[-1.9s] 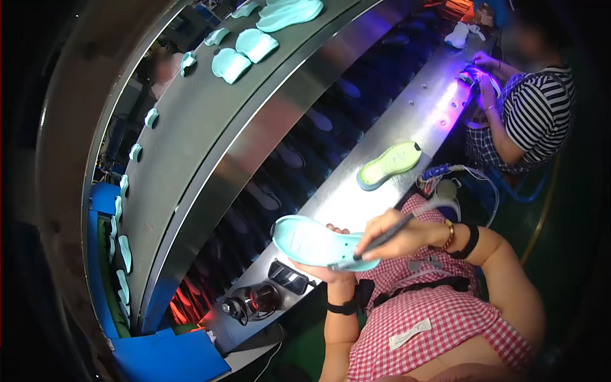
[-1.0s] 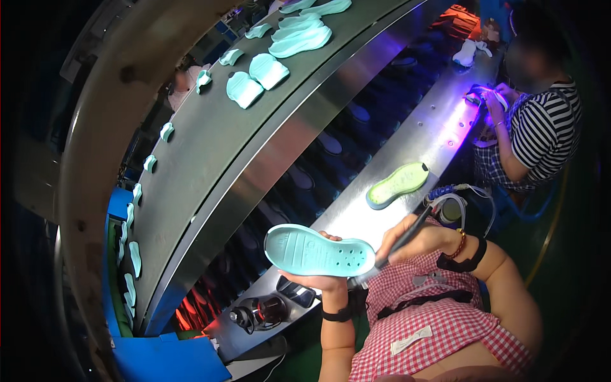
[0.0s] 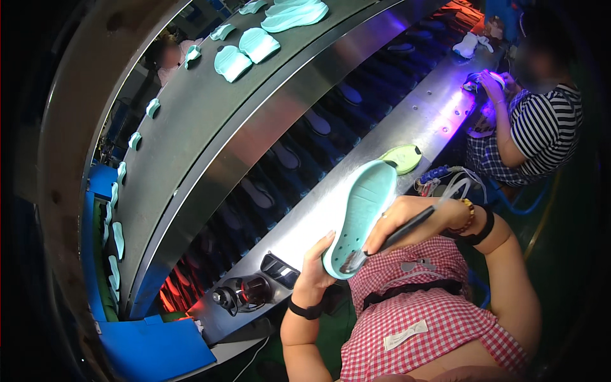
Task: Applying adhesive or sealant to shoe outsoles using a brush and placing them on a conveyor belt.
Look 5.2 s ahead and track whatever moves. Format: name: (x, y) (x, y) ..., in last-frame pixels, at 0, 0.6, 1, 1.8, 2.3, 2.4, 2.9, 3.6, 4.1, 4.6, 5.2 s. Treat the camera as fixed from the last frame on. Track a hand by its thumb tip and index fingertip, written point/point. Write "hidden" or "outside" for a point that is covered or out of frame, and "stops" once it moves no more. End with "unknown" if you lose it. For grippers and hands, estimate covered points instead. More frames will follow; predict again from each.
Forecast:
black-handled glue brush: (391, 236) (408, 227) (383, 231) (391, 228) (397, 225) (393, 224) (399, 240) (416, 249) (409, 240) (417, 201) (391, 213)
light blue shoe sole: (361, 216) (356, 237) (337, 244) (319, 239) (318, 240) (319, 237) (312, 221) (331, 203) (378, 224) (364, 224) (357, 204)
left hand: (329, 234)/(352, 223) (312, 256)/(334, 243) (292, 248)/(313, 220) (270, 262)/(302, 220) (267, 262)/(301, 214) (269, 255)/(292, 210) (296, 244)/(309, 212) (302, 221)/(328, 200) (352, 223)/(369, 221) (338, 225)/(355, 222) (339, 219)/(354, 207)
right hand: (386, 254)/(372, 249) (400, 248)/(389, 242) (372, 247)/(364, 239) (382, 242)/(372, 234) (393, 240)/(383, 235) (389, 234)/(380, 230) (388, 255)/(377, 248) (416, 266)/(403, 264) (427, 238)/(413, 241) (419, 214)/(406, 212) (385, 222)/(378, 216)

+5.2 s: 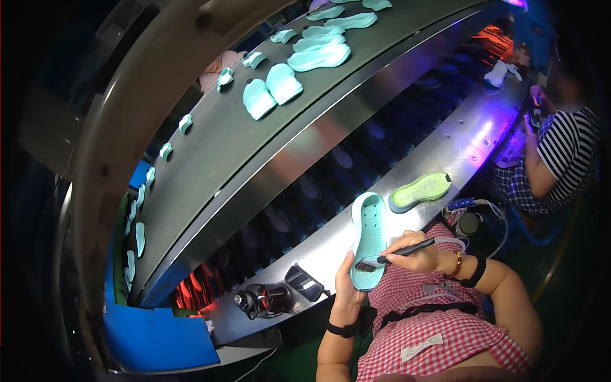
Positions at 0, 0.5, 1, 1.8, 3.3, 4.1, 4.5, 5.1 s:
black-handled glue brush: (398, 253) (388, 244) (422, 233) (438, 222) (390, 237) (418, 260) (426, 243) (424, 256)
light blue shoe sole: (368, 240) (365, 242) (151, 229) (155, 231) stops
light blue shoe sole: (258, 98) (258, 98) (258, 98) (258, 98) (396, 252) (365, 252) (353, 254) (360, 229)
left hand: (349, 252)/(366, 242) (354, 252)/(367, 241) (154, 263)/(164, 238) (283, 120)/(262, 112) (354, 251)/(378, 229) (327, 255)/(357, 227) (303, 270)/(331, 230) (338, 255)/(358, 226)
right hand: (390, 262)/(385, 255) (384, 246)/(377, 235) (430, 218)/(417, 229) (433, 225)/(431, 218) (394, 243)/(390, 237) (412, 272)/(401, 265) (418, 266)/(407, 257) (413, 266)/(403, 261)

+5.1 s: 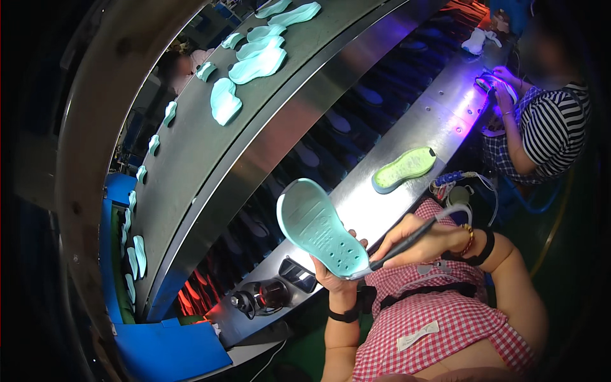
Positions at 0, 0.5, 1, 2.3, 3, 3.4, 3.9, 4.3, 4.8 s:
black-handled glue brush: (396, 249) (410, 254) (418, 242) (395, 245) (414, 233) (408, 247) (409, 234) (424, 242) (432, 228)
light blue shoe sole: (322, 228) (372, 226) (371, 242) (346, 242) (330, 245) (336, 227) (336, 216) (389, 216) (390, 230)
left hand: (306, 257)/(324, 224) (345, 235)/(365, 227) (328, 254)/(355, 245) (304, 256)/(332, 219) (280, 266)/(301, 222) (320, 255)/(330, 224) (314, 248)/(331, 217) (360, 230)/(370, 214) (367, 236)/(376, 227)
right hand: (384, 261)/(373, 256) (408, 265)/(392, 266) (420, 253)/(407, 252) (393, 257)/(384, 250) (402, 252)/(391, 248) (399, 260)/(388, 256) (405, 256)/(393, 252) (424, 255)/(409, 257) (437, 233)/(424, 237)

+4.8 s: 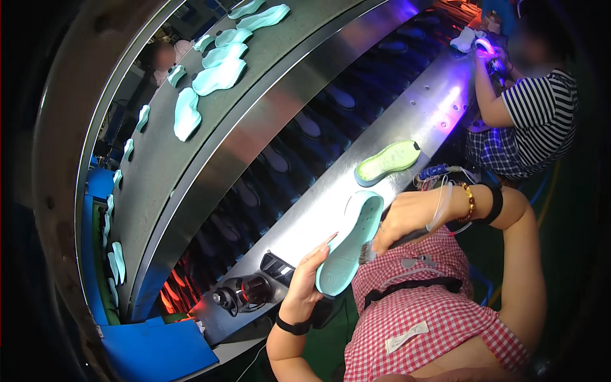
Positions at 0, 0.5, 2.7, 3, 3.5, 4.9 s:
black-handled glue brush: (393, 244) (372, 234) (349, 218) (365, 232) (416, 162) (413, 187)
light blue shoe sole: (349, 243) (346, 232) (327, 221) (308, 222) (129, 244) (120, 238)
left hand: (327, 247)/(339, 235) (321, 239)/(334, 226) (314, 234)/(326, 215) (293, 242)/(310, 221) (142, 282)/(140, 253) (353, 192)/(358, 188)
right hand: (399, 250)/(384, 253) (370, 250)/(356, 244) (349, 226)/(337, 212) (368, 226)/(352, 226) (424, 160)/(412, 156) (409, 196)/(400, 183)

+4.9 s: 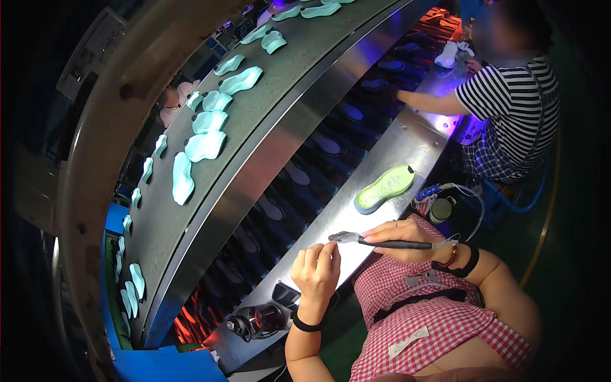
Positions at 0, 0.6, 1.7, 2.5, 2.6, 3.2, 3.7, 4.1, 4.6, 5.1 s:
black-handled glue brush: (382, 243) (373, 244) (395, 213) (402, 206) (401, 205) (400, 200) (394, 193) (394, 188) (411, 184) (404, 182)
light blue shoe sole: (182, 178) (182, 178) (182, 178) (182, 178) (182, 178) (182, 178) (180, 176) (177, 177) (221, 119) (230, 151)
left hand: (330, 246)/(332, 245) (329, 248)/(329, 245) (295, 221)/(288, 216) (287, 222)/(289, 228) (287, 223)/(284, 226) (275, 221)/(276, 224) (195, 187)/(170, 178) (204, 155)/(190, 168) (221, 135)/(215, 140) (222, 168)/(217, 167)
right hand: (378, 250)/(369, 240) (371, 250)/(362, 242) (389, 220)/(382, 208) (397, 211)/(390, 202) (398, 211)/(391, 202) (393, 207)/(387, 199) (390, 196)/(384, 190) (391, 191)/(387, 185) (405, 187)/(401, 182) (401, 189)/(397, 182)

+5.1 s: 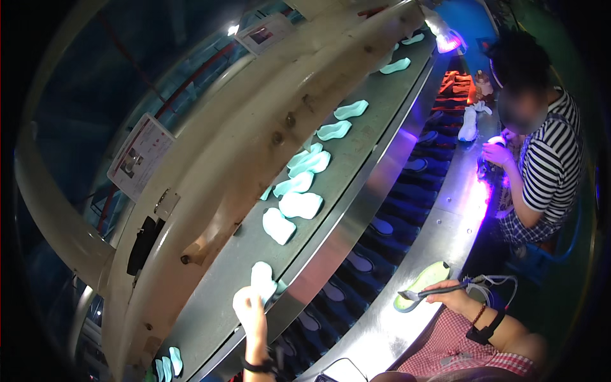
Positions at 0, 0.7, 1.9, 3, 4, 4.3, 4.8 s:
black-handled glue brush: (433, 291) (409, 315) (398, 346) (411, 349) (422, 353) (431, 346) (410, 347)
light blue shoe sole: (263, 282) (386, 346) (374, 354) (355, 337) (391, 360) (388, 359) (383, 355)
left hand: (256, 297)/(253, 295) (349, 354)/(372, 333) (341, 356)/(356, 335) (341, 362)/(358, 340) (363, 369)/(381, 358) (354, 374)/(378, 362) (346, 361)/(369, 336)
right hand: (429, 300)/(426, 293) (405, 321)/(400, 318) (386, 358)/(378, 354) (402, 359)/(394, 356) (426, 360)/(412, 361) (431, 354)/(420, 353) (406, 357)/(399, 353)

